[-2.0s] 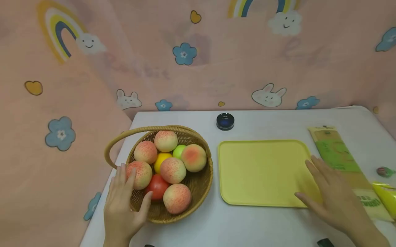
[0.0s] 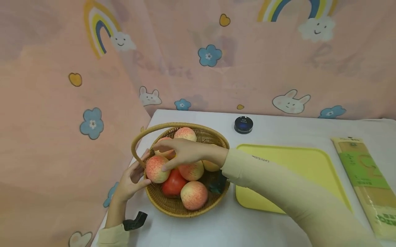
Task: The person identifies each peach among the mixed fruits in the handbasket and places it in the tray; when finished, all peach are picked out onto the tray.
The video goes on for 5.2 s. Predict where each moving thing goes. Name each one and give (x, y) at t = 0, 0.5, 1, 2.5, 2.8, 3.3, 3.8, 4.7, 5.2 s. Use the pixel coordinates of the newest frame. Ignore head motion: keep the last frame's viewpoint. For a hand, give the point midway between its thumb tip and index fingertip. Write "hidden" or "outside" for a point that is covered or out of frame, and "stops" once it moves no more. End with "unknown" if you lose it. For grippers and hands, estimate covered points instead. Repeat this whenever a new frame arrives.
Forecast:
speckled pink peach: (158, 169) (157, 169) (158, 169) (240, 165) (257, 154) (252, 153) stops
right hand: (163, 158) (161, 164) (161, 167) (248, 164) (263, 154) (258, 150) (257, 152) (260, 159) (228, 169)

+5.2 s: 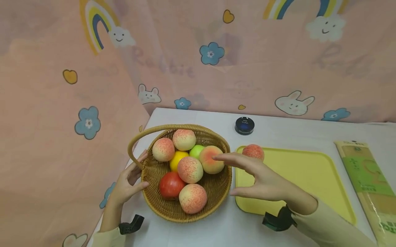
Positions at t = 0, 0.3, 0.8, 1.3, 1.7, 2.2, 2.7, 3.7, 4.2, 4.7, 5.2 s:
speckled pink peach: (190, 169) (190, 169) (190, 169) (190, 169) (190, 170) (189, 169) (186, 168) (219, 180) (271, 164) (286, 156) (286, 156)
right hand: (228, 173) (201, 167) (182, 155) (182, 158) (187, 163) (190, 166) (187, 167) (227, 178) (279, 162) (292, 153) (290, 152)

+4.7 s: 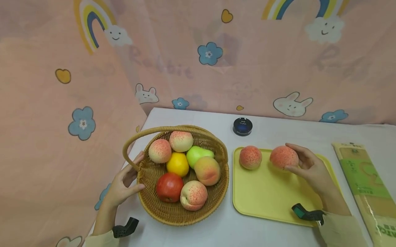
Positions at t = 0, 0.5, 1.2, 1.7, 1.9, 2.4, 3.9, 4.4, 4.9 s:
right hand: (290, 155) (288, 153) (294, 153) (273, 169) (257, 180) (209, 175) (182, 134) (184, 136) (187, 136)

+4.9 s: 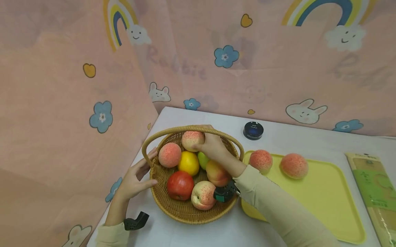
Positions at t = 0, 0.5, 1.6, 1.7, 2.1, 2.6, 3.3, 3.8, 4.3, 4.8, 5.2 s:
speckled pink peach: (192, 140) (193, 140) (190, 143) (190, 145) (193, 157) (239, 169) (314, 168) (337, 170) (333, 171) stops
right hand: (199, 136) (199, 136) (197, 139) (196, 141) (201, 154) (248, 168) (322, 169) (346, 169) (340, 169) (342, 170) (323, 170)

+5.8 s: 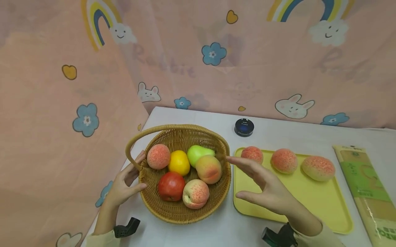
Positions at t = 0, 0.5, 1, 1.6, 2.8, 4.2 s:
speckled pink peach: (158, 156) (158, 156) (158, 156) (159, 156) (160, 153) (252, 187)
right hand: (239, 175) (187, 161) (163, 153) (164, 152) (165, 151) (257, 184)

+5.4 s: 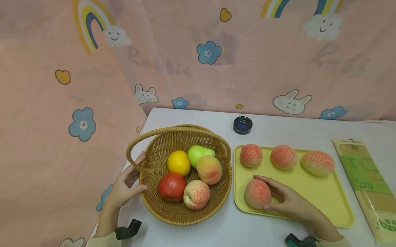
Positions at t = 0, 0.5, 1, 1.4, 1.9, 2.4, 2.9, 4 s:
right hand: (263, 189) (266, 185) (252, 182) (229, 176) (206, 179) (198, 180) (198, 190) (197, 195)

